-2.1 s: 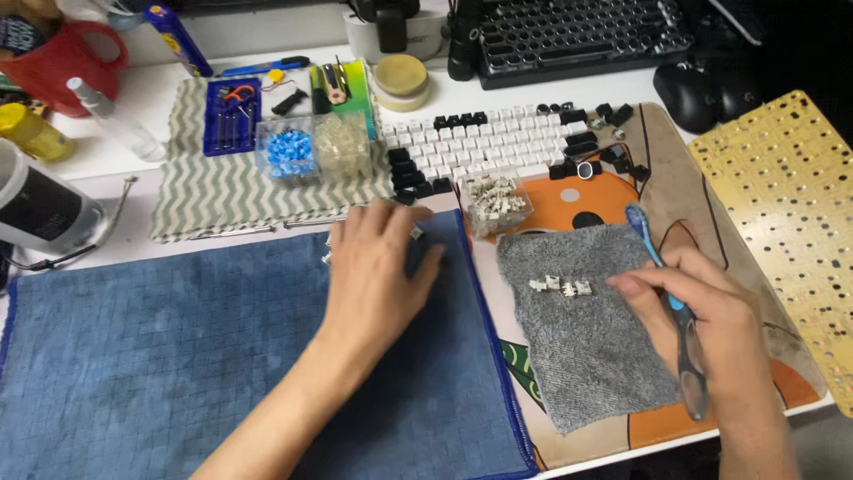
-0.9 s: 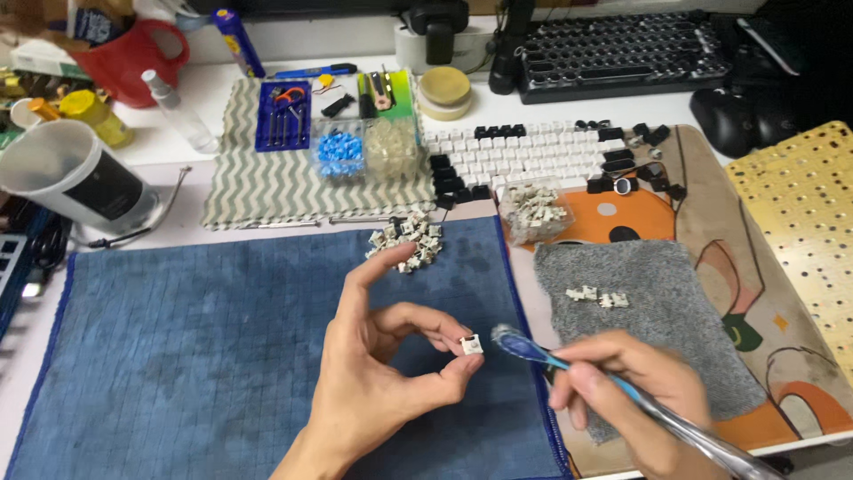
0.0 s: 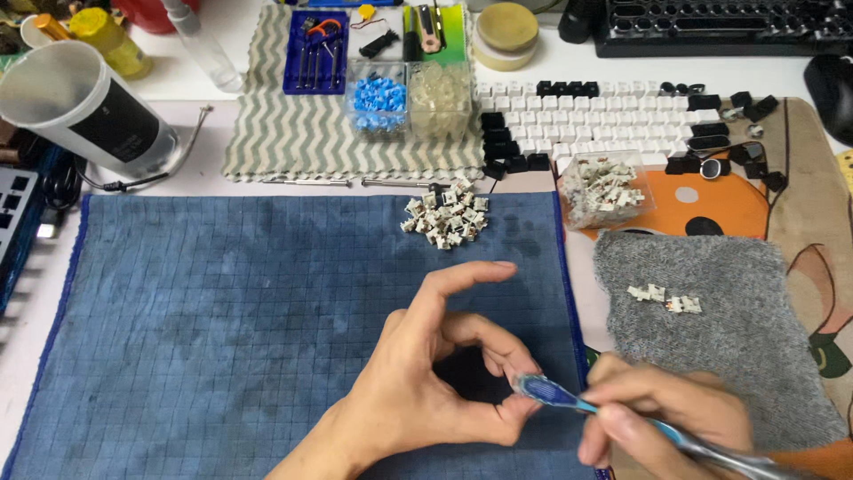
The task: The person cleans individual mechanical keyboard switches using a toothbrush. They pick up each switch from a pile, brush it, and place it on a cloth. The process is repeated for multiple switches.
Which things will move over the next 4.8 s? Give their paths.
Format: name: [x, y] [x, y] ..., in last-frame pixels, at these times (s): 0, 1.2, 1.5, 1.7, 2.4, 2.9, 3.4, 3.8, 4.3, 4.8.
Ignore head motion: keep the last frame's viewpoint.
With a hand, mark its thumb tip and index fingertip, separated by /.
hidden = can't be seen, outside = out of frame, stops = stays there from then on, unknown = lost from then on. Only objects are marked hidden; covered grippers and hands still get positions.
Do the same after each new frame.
blue and grey toothbrush: [660, 429] [694, 429] [688, 425] [695, 425] [654, 428] [650, 428] [661, 424] [670, 427] [661, 446] [667, 431]
white keyboard switch housing: [521, 384] [540, 372] [537, 361] [540, 361] [535, 343] [531, 340] [539, 352] stops
left hand: [537, 404]/[511, 273] [535, 383]/[536, 330] [534, 395]/[527, 303] [537, 389]/[527, 294] [531, 371]/[502, 264] [529, 369]/[508, 269] [525, 366]/[528, 275] [533, 381]/[531, 291] [525, 367]/[529, 336] [534, 363]/[534, 344]
right hand: [605, 414]/[579, 401] [637, 407]/[600, 402] [643, 400]/[609, 400] [656, 405]/[618, 399] [611, 387]/[589, 393] [602, 390]/[580, 385] [634, 388]/[613, 384] [648, 396]/[624, 386] [639, 433]/[602, 426] [631, 400]/[605, 416]

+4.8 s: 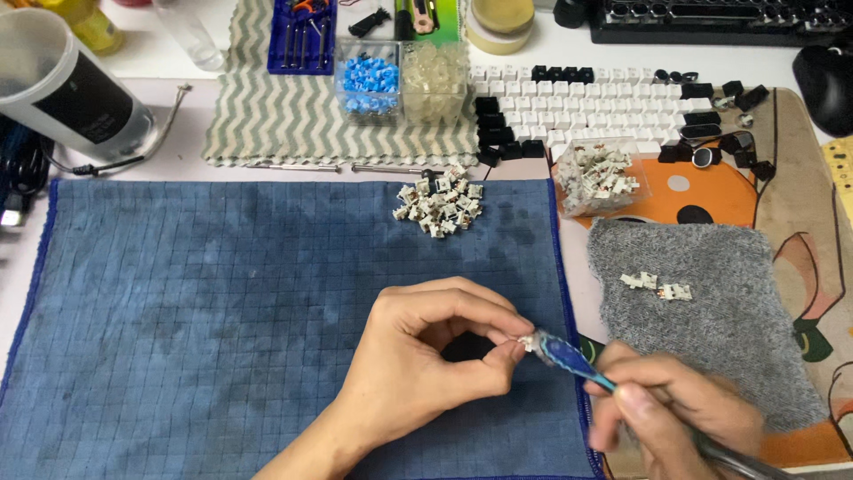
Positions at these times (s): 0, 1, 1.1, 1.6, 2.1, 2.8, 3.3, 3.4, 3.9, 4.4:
blue and grey toothbrush: [660, 417] [701, 375] [743, 346] [788, 334] [800, 343] [769, 350] [755, 357] [754, 358] [763, 388] [668, 408]
white keyboard switch housing: [529, 343] [618, 313] [667, 296] hidden hidden [714, 321] stops
white keyboard switch housing: hidden hidden hidden hidden hidden hidden [428, 253] [444, 256] [517, 304] [544, 333]
left hand: [528, 352]/[529, 333] [520, 315]/[511, 306] [478, 280]/[467, 265] [458, 273]/[454, 246] [458, 272]/[463, 256] [441, 266]/[449, 249] [432, 261]/[440, 245] [450, 265]/[455, 252] [516, 324]/[522, 256] [540, 353]/[509, 230]
right hand: [625, 388]/[598, 403] [607, 343]/[614, 316] [657, 325]/[669, 302] [707, 317]/[725, 289] [713, 307]/[725, 285] [687, 314]/[693, 289] [678, 320]/[679, 297] [675, 319]/[679, 299] [714, 326]/[700, 314] [628, 379]/[592, 362]

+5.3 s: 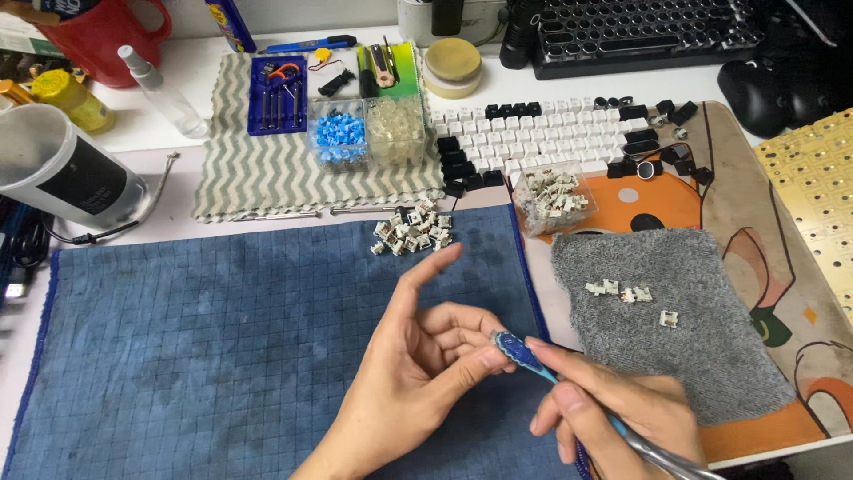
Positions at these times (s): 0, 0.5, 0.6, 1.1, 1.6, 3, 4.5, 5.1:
blue and grey toothbrush: [608, 417] [599, 413] [599, 413] [622, 396] [609, 401] [603, 401] [638, 388] outside
white keyboard switch housing: [498, 343] [498, 338] [498, 333] [500, 332] [507, 339] [499, 323] [477, 338] hidden
left hand: [497, 358]/[459, 251] [503, 367]/[469, 259] [491, 347]/[451, 246] [490, 351]/[456, 246] [497, 359]/[464, 250] [494, 357]/[479, 284] [495, 353]/[456, 258] [613, 333]/[641, 295]
right hand: [565, 384]/[532, 344] [556, 377]/[527, 339] [558, 377]/[533, 336] [596, 362]/[572, 325] [579, 367]/[556, 333] [569, 365]/[541, 335] [581, 348]/[548, 326] [801, 264]/[773, 241]

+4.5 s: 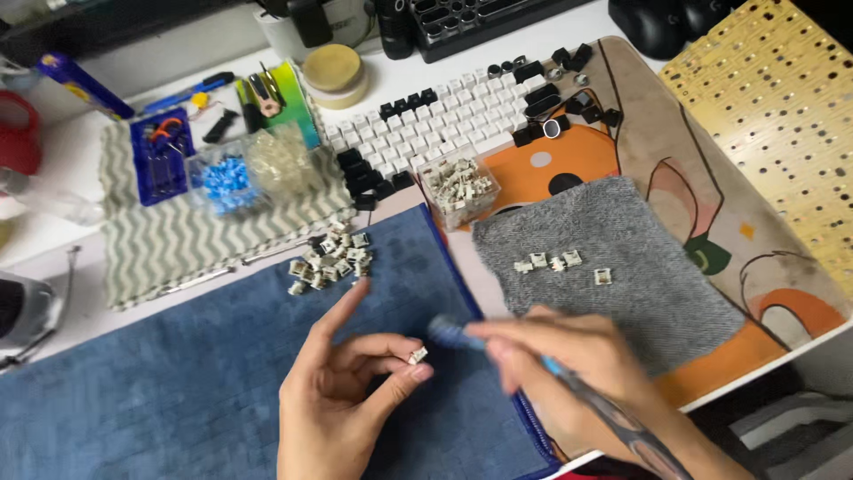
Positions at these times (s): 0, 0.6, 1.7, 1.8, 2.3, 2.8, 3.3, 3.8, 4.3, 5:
blue and grey toothbrush: [562, 376] [755, 267] [672, 314] [665, 309] [606, 330] [538, 391] [544, 375] [524, 387] [524, 380] [530, 382]
white keyboard switch housing: [418, 355] hidden [551, 274] stops
white keyboard switch housing: hidden hidden hidden [348, 296] [428, 316] [434, 334] [417, 331] [417, 323] [410, 323] [395, 321]
left hand: [426, 373]/[367, 284] [537, 320]/[551, 275] [354, 305]/[355, 289] [360, 307]/[352, 286] [420, 328]/[418, 271] [419, 345]/[385, 249] [403, 339]/[367, 242] [408, 336]/[370, 244] [407, 339]/[371, 246] [394, 327]/[355, 244]
right hand: [499, 350]/[467, 333] [688, 207]/[663, 186] [605, 270]/[569, 248] [604, 270]/[564, 259] [586, 288]/[541, 260] [512, 362]/[480, 327] [514, 355]/[484, 316] [481, 358]/[460, 329] [482, 355]/[452, 327] [490, 358]/[462, 330]

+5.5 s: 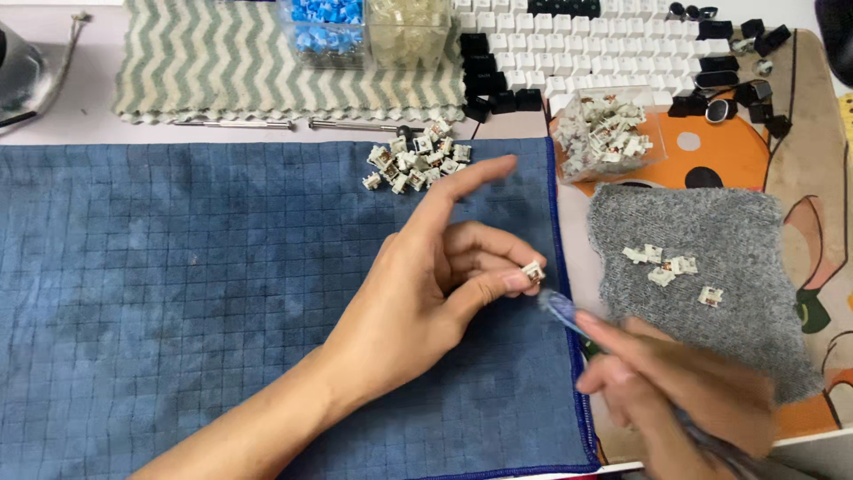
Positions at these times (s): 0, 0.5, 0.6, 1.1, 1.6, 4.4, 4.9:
blue and grey toothbrush: [662, 400] [692, 395] [671, 401] [675, 408] [675, 417] [821, 412] [817, 408]
white keyboard switch housing: [533, 272] [540, 281] [542, 286] [536, 305] [533, 308] [693, 350] [693, 350]
left hand: [523, 278]/[513, 167] [541, 302]/[542, 230] [544, 318]/[539, 211] [545, 331]/[508, 146] [543, 336]/[483, 125] outside outside
right hand: [616, 353]/[576, 314] [653, 358]/[635, 288] [633, 373]/[599, 310] [636, 393]/[590, 331] [610, 379]/[575, 332] [801, 373]/[808, 329] [801, 381]/[810, 336]

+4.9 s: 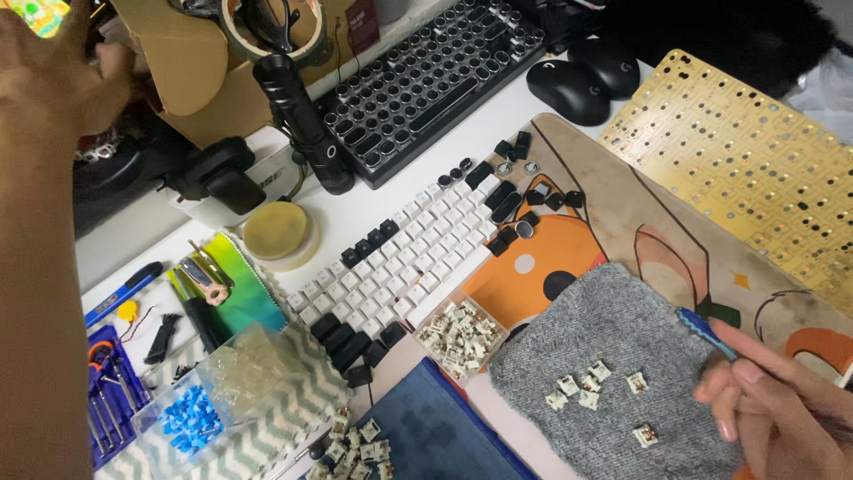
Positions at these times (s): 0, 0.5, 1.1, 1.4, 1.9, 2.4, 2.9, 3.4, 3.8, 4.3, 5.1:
blue and grey toothbrush: [780, 384] [788, 390] [784, 392] [825, 453] outside outside outside outside outside outside outside
right hand: [749, 371]/[725, 317] [743, 358]/[732, 292] [727, 355]/[727, 343] [746, 415]/[738, 397] outside outside outside/[633, 474] outside outside outside outside

